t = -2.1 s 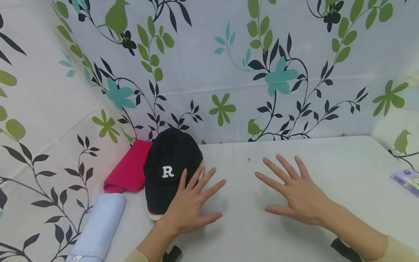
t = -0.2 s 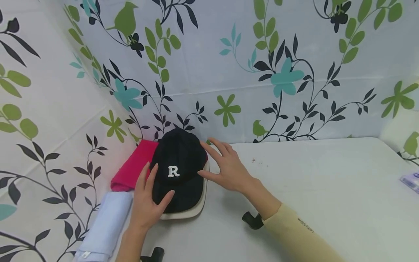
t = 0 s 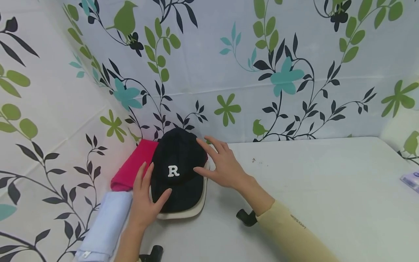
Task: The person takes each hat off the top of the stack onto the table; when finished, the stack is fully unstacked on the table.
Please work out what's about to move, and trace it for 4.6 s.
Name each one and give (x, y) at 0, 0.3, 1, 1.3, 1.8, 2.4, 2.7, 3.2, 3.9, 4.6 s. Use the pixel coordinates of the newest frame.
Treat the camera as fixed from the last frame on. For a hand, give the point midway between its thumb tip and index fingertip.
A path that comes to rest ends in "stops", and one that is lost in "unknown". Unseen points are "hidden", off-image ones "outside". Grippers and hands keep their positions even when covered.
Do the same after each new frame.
black baseball cap with white R: (178, 170) (178, 170) (178, 170) (178, 170) (177, 169) (176, 169) (177, 168) (178, 167) (182, 169) (190, 165)
left hand: (159, 176) (156, 176) (150, 177) (152, 179) (154, 181) (153, 181) (153, 179) (154, 177) (158, 177) (165, 175)
right hand: (194, 154) (187, 148) (180, 143) (182, 147) (184, 149) (185, 149) (187, 146) (189, 144) (194, 142) (205, 134)

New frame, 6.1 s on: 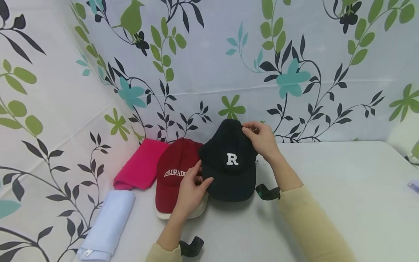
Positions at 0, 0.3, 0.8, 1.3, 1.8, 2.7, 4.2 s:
black baseball cap with white R: (229, 159) (234, 157) (236, 155) (238, 158) (240, 164) stops
left hand: (204, 169) (208, 167) (214, 165) (218, 170) (221, 178) (222, 181) (194, 178)
right hand: (239, 128) (243, 127) (244, 125) (245, 129) (244, 136) (245, 139) (235, 169)

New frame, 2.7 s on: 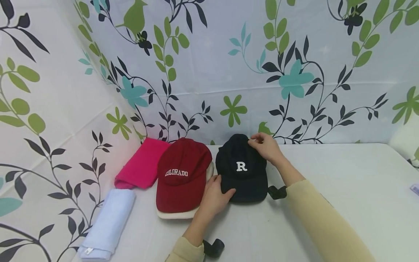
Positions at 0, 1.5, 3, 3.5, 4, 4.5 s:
left hand: (223, 182) (195, 178) (158, 183) (158, 184) (158, 187) (158, 188)
right hand: (247, 140) (236, 170) (236, 186) (233, 185) (231, 184) (229, 178)

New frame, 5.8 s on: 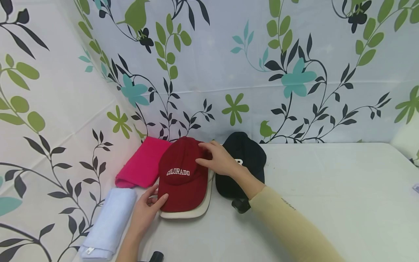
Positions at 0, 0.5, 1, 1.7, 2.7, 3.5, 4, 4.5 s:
red Colorado baseball cap: (183, 173) (183, 173) (184, 173) (183, 173) (185, 170) (202, 159) (223, 150) (242, 145)
left hand: (159, 189) (160, 189) (159, 188) (160, 188) (161, 184) (175, 173) (197, 162) (216, 157)
right hand: (195, 153) (192, 152) (192, 148) (189, 145) (197, 141) (216, 129) (239, 118) (257, 115)

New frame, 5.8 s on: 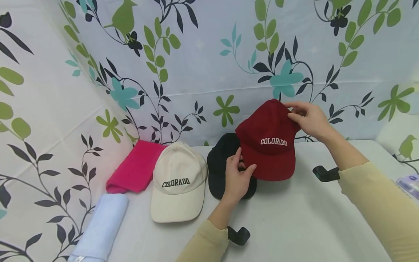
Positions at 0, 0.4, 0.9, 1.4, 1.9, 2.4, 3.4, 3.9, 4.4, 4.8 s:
red Colorado baseball cap: (270, 141) (278, 143) (284, 148) (289, 156) (291, 163) (290, 167) stops
left hand: (244, 155) (254, 158) (262, 164) (268, 172) (271, 180) (271, 183) (263, 176) (253, 167) (238, 166) (225, 167)
right hand: (283, 111) (289, 113) (293, 120) (297, 127) (299, 135) (298, 138) (297, 133) (291, 130) (285, 139) (282, 146)

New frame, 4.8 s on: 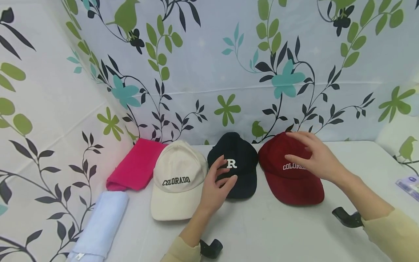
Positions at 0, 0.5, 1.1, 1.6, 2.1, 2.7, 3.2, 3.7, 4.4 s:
left hand: (226, 166) (213, 171) (194, 175) (183, 178) (176, 181) (169, 184) (164, 183) (160, 184) (156, 185)
right hand: (283, 146) (284, 156) (284, 168) (286, 179) (289, 184) (289, 183) (288, 180) (287, 179) (282, 165)

